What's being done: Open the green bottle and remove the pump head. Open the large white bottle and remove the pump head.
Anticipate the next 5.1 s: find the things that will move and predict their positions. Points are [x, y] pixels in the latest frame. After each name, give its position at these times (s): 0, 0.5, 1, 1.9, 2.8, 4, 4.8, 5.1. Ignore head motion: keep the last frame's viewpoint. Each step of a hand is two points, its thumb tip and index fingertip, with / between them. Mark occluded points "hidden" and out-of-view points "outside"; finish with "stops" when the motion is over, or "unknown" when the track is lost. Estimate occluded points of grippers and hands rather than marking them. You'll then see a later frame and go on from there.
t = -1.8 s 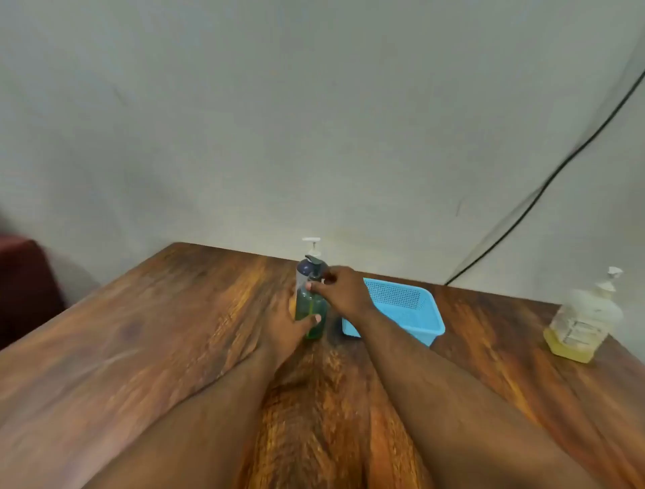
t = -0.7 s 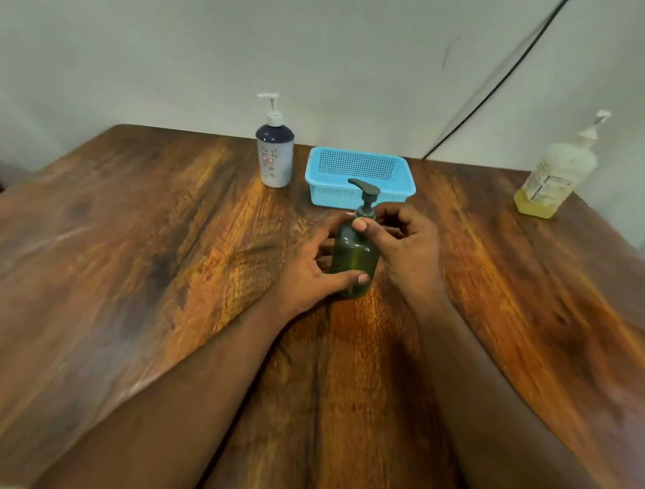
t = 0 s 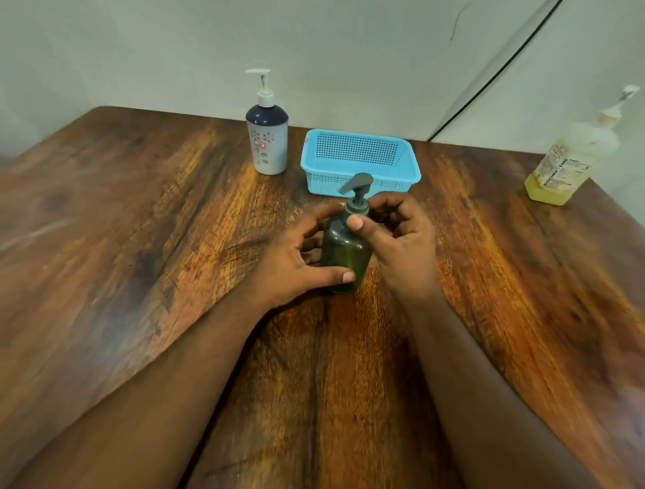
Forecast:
green translucent bottle: [345, 252] [344, 254] [341, 253] [310, 237] stops
dark green pump head with yellow tube: [358, 202] [354, 204] [354, 204] [415, 217] [357, 286] stops
left hand: [350, 277]/[343, 206] [349, 277]/[341, 205] [350, 276]/[340, 207] [319, 259]/[301, 189] [327, 272]/[290, 189] [461, 270]/[460, 234] [490, 243]/[502, 207] [488, 240]/[496, 209]
right hand: [350, 219]/[367, 201] [366, 214]/[380, 179] [342, 223]/[363, 181] [407, 230]/[430, 200] [365, 289]/[355, 274] [463, 267]/[459, 265] [554, 187]/[576, 173] [552, 191]/[558, 168]

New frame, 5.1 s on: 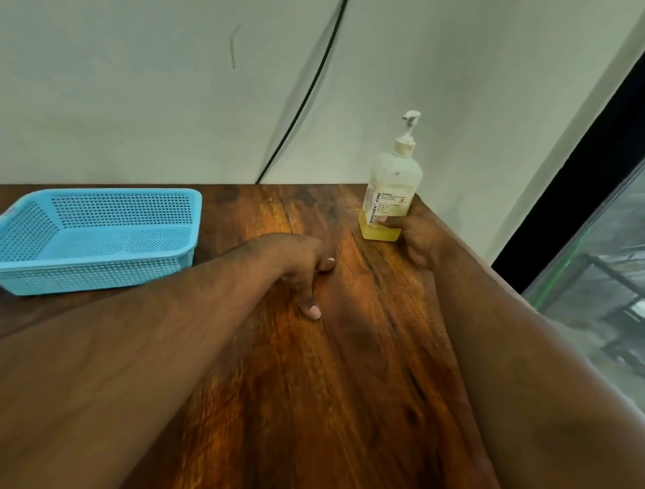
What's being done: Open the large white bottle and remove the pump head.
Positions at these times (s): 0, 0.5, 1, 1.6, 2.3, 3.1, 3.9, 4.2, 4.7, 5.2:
large white translucent bottle: [390, 196] [398, 228] [233, 429] [184, 453] [196, 410] [188, 424] [193, 413] [192, 418] [191, 417] [196, 415]
white pump head with tube: [405, 141] [431, 155] [237, 319] [163, 351] [127, 344] [113, 362] [94, 375] [101, 369] [77, 381] [84, 367]
left hand: [313, 307]/[326, 259] [313, 320]/[305, 281] outside/[189, 395] outside/[163, 360] outside/[162, 340] outside/[162, 338] outside/[170, 335] outside/[165, 338] outside/[165, 336] [204, 488]/[166, 339]
right hand: [378, 229]/[378, 201] [352, 235]/[401, 222] [143, 478]/[297, 373] [184, 448]/[238, 354] [156, 335]/[164, 287] [181, 358]/[185, 331] [158, 366]/[163, 331] [134, 349]/[161, 309] [119, 371]/[167, 268] [142, 351]/[151, 291]

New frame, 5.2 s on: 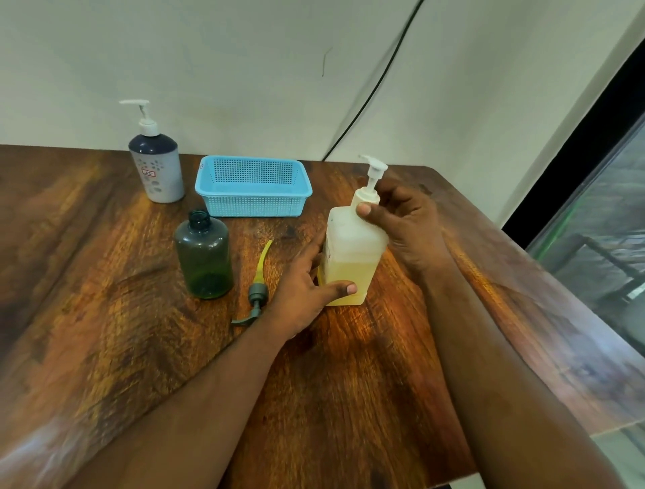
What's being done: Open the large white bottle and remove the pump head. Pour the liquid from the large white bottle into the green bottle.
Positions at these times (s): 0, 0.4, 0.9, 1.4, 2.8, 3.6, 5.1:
large white translucent bottle: [352, 255] [352, 254] [351, 255] [351, 257] [350, 253] [339, 251] [262, 214]
white pump head with tube: [368, 195] [376, 176] [403, 133] [493, 75] [401, 292] [384, 285] [384, 285]
left hand: [355, 287]/[329, 226] [352, 288]/[327, 227] [355, 290]/[329, 228] [357, 296]/[336, 226] [354, 293]/[330, 219] [170, 245]/[165, 236] [215, 259]/[187, 209]
right hand: [361, 205]/[362, 185] [374, 186]/[374, 165] [390, 135]/[399, 120] [483, 86]/[500, 59] [400, 294]/[382, 284] [329, 263]/[345, 216] [261, 226]/[247, 161]

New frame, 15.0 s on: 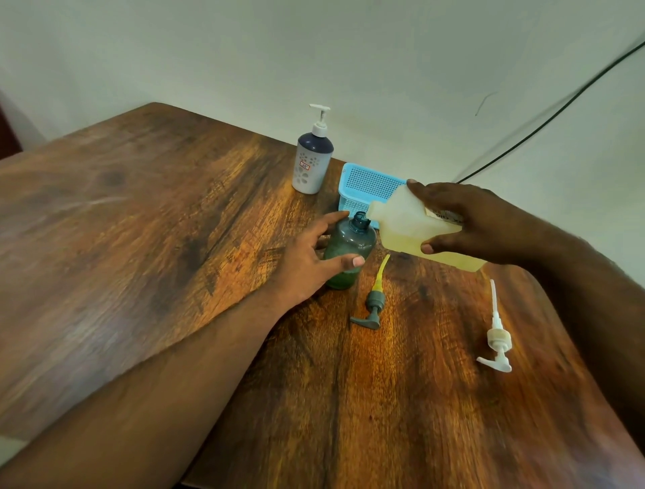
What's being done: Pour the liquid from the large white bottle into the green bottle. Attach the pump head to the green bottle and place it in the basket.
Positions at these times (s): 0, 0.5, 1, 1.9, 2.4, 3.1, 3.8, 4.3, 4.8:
dark green pump head with yellow tube: [376, 298] [376, 298] [376, 298] [376, 298] [376, 298] [428, 227] [439, 158] [375, 197] [363, 210]
large white translucent bottle: [423, 228] [420, 234] [424, 248] [453, 257] [461, 256] stops
right hand: [420, 242]/[409, 175] [418, 246]/[413, 179] [414, 256]/[426, 194] [432, 264]/[461, 238] [406, 305]/[394, 285] [429, 240]/[434, 216] [453, 157]/[452, 136] [379, 200]/[374, 181] [365, 211]/[362, 206]

